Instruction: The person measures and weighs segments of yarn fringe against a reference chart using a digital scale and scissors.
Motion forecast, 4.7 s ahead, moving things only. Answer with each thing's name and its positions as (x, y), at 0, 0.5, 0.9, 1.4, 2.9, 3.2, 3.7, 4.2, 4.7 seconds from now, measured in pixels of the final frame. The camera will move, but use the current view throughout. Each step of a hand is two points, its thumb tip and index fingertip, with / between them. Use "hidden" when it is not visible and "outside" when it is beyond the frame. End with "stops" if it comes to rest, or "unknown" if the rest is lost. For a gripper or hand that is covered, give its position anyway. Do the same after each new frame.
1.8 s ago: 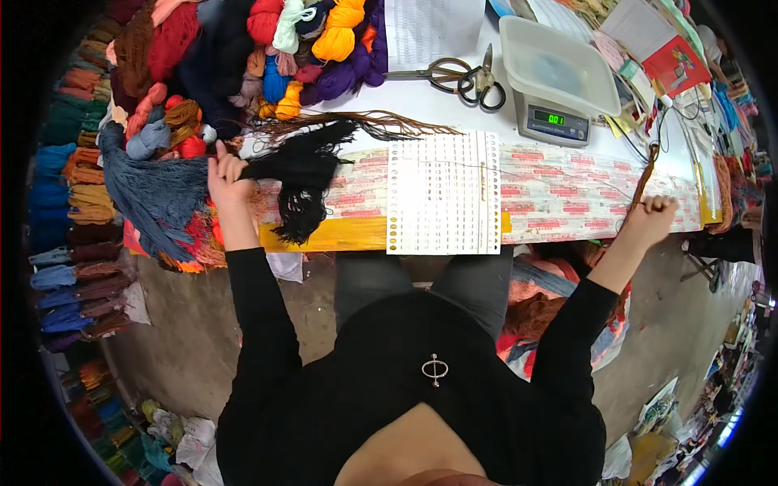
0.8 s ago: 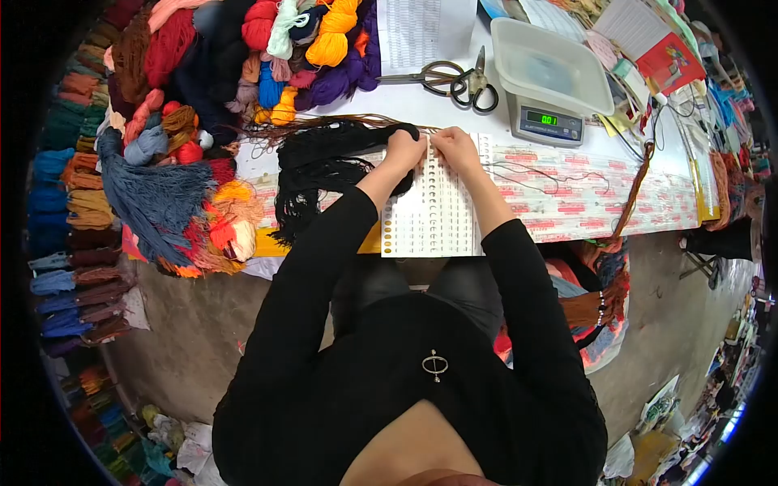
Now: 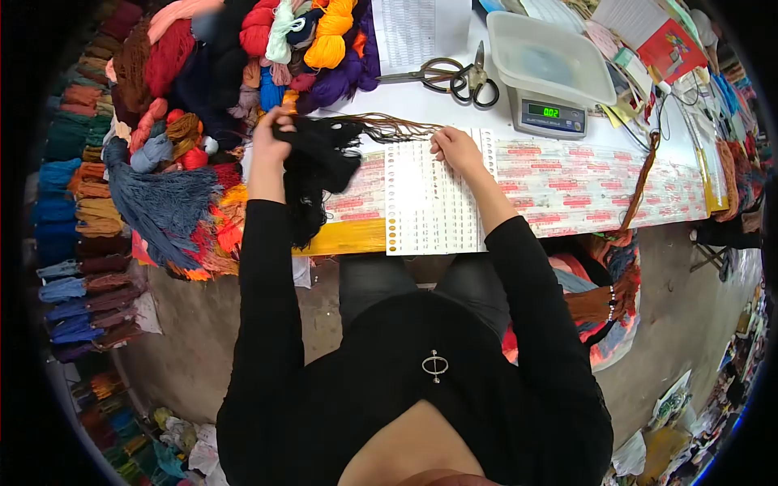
black yarn hank: (314, 160) (322, 169) (321, 168) (330, 173) (328, 162) (332, 160) (329, 159) (298, 167) (319, 177)
single black yarn strand: hidden hidden (399, 152) (461, 150) (543, 174) (540, 175) (517, 172) (387, 134) hidden
left hand: (284, 111)/(287, 106) (382, 136)/(408, 141) (375, 129)/(396, 138) (294, 135)/(294, 146) (438, 138)/(440, 143) (421, 123)/(423, 131) (412, 129)/(413, 138) (257, 138)/(270, 122) (415, 201)/(420, 179)
right hand: (436, 135)/(434, 144) (397, 159)/(395, 164) (408, 157)/(403, 167) (583, 140)/(577, 140) (448, 131)/(447, 137) (445, 134)/(445, 140) (443, 133)/(442, 141) (462, 143)/(462, 141) (444, 196)/(450, 171)

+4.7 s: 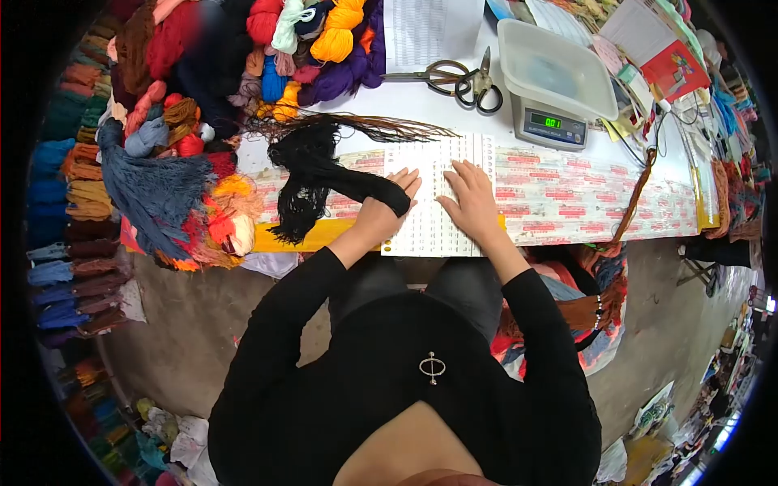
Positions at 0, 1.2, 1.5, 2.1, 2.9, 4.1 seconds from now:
black yarn hank: (319, 173) (317, 206) (331, 185) (335, 156) (344, 149) (363, 127)
single black yarn strand: hidden hidden (483, 162) (554, 188) (545, 188) (528, 183)
left hand: (414, 202)/(420, 181) (390, 185)/(425, 188) (270, 147)/(284, 155) (427, 132)/(440, 141) (433, 120)/(436, 125) (386, 81)/(399, 75)
right hand: (443, 199)/(450, 174) (417, 210)/(412, 215) (587, 172)/(581, 172) (463, 142)/(461, 146) stops

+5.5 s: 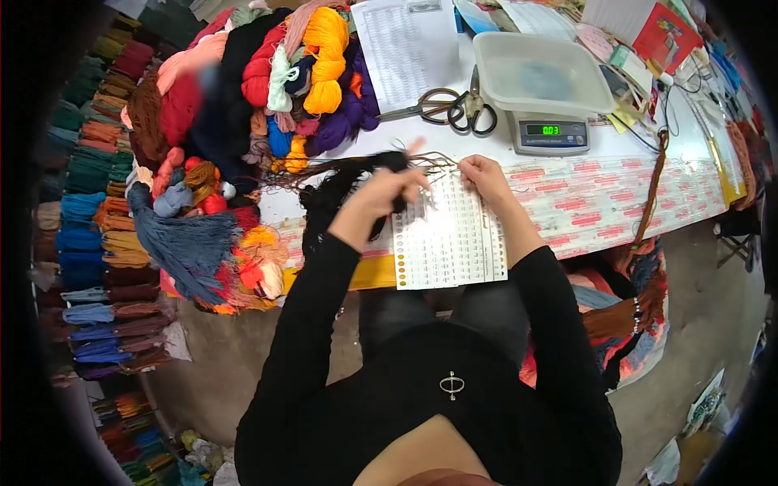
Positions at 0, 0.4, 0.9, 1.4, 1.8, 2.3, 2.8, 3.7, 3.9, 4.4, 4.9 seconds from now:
black yarn hank: (340, 192) (349, 194) (314, 193) (332, 206) (333, 204) (323, 202) (342, 192) (342, 187) (348, 188) (327, 195) (335, 198)
single black yarn strand: (432, 160) (415, 162) hidden hidden hidden hidden hidden hidden hidden hidden hidden
single black yarn strand: hidden hidden hidden hidden hidden (530, 184) (566, 183) (538, 191) (545, 190) (401, 169) hidden
left hand: (413, 173)/(422, 167) (330, 155)/(332, 154) (338, 190)/(355, 183) (378, 182)/(411, 185) (385, 183)/(414, 185) (246, 178)/(255, 172) (426, 163)/(443, 168) (410, 140)/(416, 138) (452, 180)/(454, 186) (288, 150)/(295, 151) (402, 180)/(429, 187)
right hand: (460, 165)/(459, 171) (458, 169)/(457, 173) (420, 192)/(418, 188) (407, 201)/(405, 208) (411, 202)/(409, 209) (664, 191)/(659, 193) (471, 167)/(469, 170) (462, 170)/(465, 174) (461, 167)/(458, 171) (464, 166)/(462, 172) (421, 199)/(420, 206)

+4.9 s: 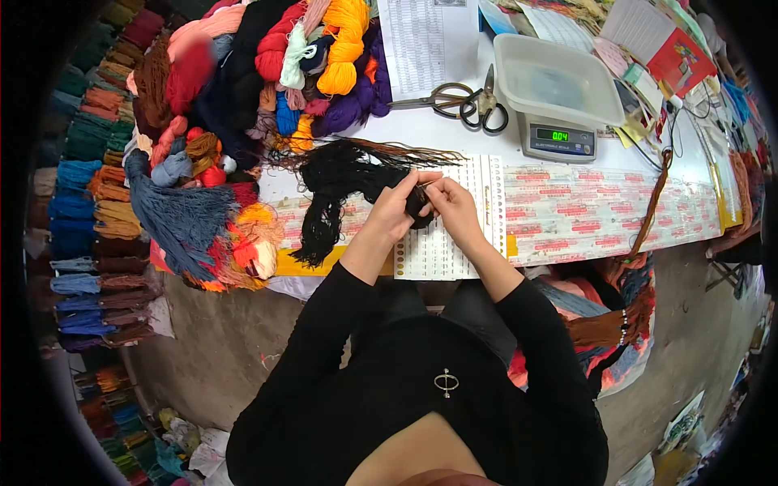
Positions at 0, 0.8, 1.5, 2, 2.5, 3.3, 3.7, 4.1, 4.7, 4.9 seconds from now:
black yarn hank: (343, 180) (326, 175) (355, 172) (356, 163) (359, 171) (361, 165) (364, 162) (366, 170) (329, 173) (317, 194)
single black yarn strand: hidden hidden (573, 195) (569, 200) (569, 200) (560, 202) (554, 205) (560, 200) (409, 160) hidden
left hand: (413, 168)/(439, 178) (303, 140)/(319, 128) (472, 164)/(474, 169) (424, 122)/(429, 125) (458, 155)/(452, 156) (441, 136)/(442, 143) (416, 181)/(414, 186) (475, 183)/(474, 189) (254, 136)/(275, 123) (314, 175)/(332, 150)
right hand: (429, 189)/(427, 196) (623, 170)/(619, 165) (481, 161)/(482, 164) (478, 167)/(482, 169) (477, 167)/(481, 170) (479, 166)/(482, 169) (478, 166)/(482, 170) (480, 162)/(477, 167) (475, 157)/(471, 162) (359, 191)/(356, 189)

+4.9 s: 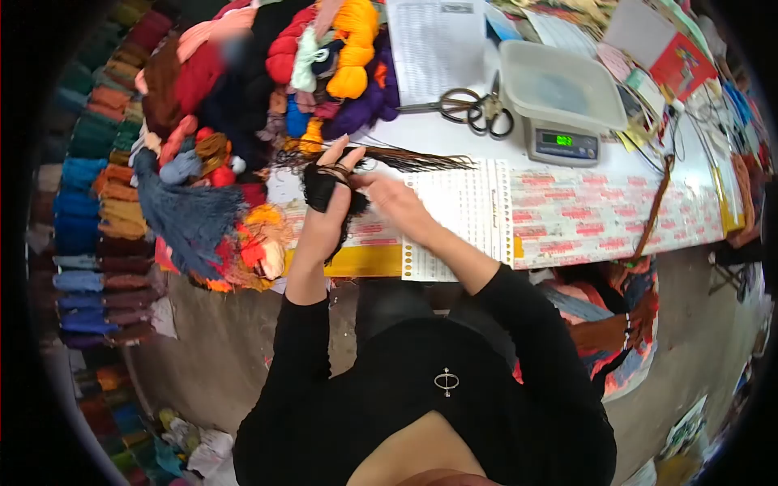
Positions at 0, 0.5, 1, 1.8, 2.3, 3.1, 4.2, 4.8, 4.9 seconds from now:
black yarn hank: (331, 192) (308, 237) (298, 222) (282, 218) outside (248, 55) hidden hidden hidden
blue-gray yarn hank: (188, 213) (188, 213) (188, 213) (188, 213) (188, 213) (188, 213) (194, 206) (151, 325) (163, 330)
left hand: (328, 173)/(345, 150) (291, 223)/(309, 232) (273, 220)/(283, 198) (168, 256)/(171, 246) (182, 469)/outside (258, 101)/(244, 84) (135, 197)/(136, 194) (150, 336)/(143, 345) (178, 339)/(167, 349)
right hand: (371, 191)/(367, 189) (296, 247)/(306, 230) (312, 224)/(312, 211) (363, 204)/(364, 195) (385, 211)/(388, 208) (389, 210)/(391, 205) (383, 485)/outside (342, 473)/outside (272, 472)/(197, 444)

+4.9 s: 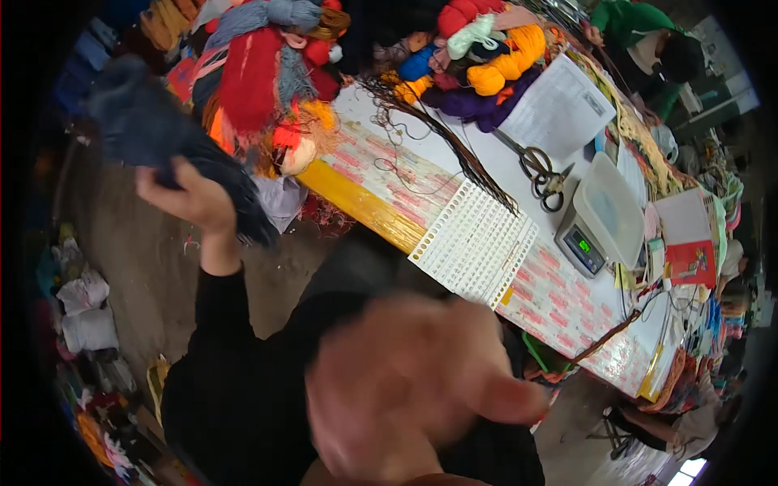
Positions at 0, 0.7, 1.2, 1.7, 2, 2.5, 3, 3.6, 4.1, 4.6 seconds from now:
blue-gray yarn hank: (158, 136) (337, 217) (288, 234) (308, 241) (327, 242) (259, 221) (202, 97) (452, 35) (415, 144) (416, 138)
left hand: (180, 157)/(156, 158) (329, 201)/(327, 162) (248, 204)/(248, 174) (271, 175)/(294, 161) (309, 230)/(324, 246) (159, 246)/(246, 254) unknown
right hand: (462, 423)/(356, 380) (350, 223)/(362, 193) (307, 256)/(321, 217) (305, 227)/(302, 197) (321, 232)/(323, 205) (434, 124)/(437, 117) (421, 138)/(419, 137) (461, 146)/(457, 140) (461, 187)/(454, 191) (619, 271)/(615, 273)

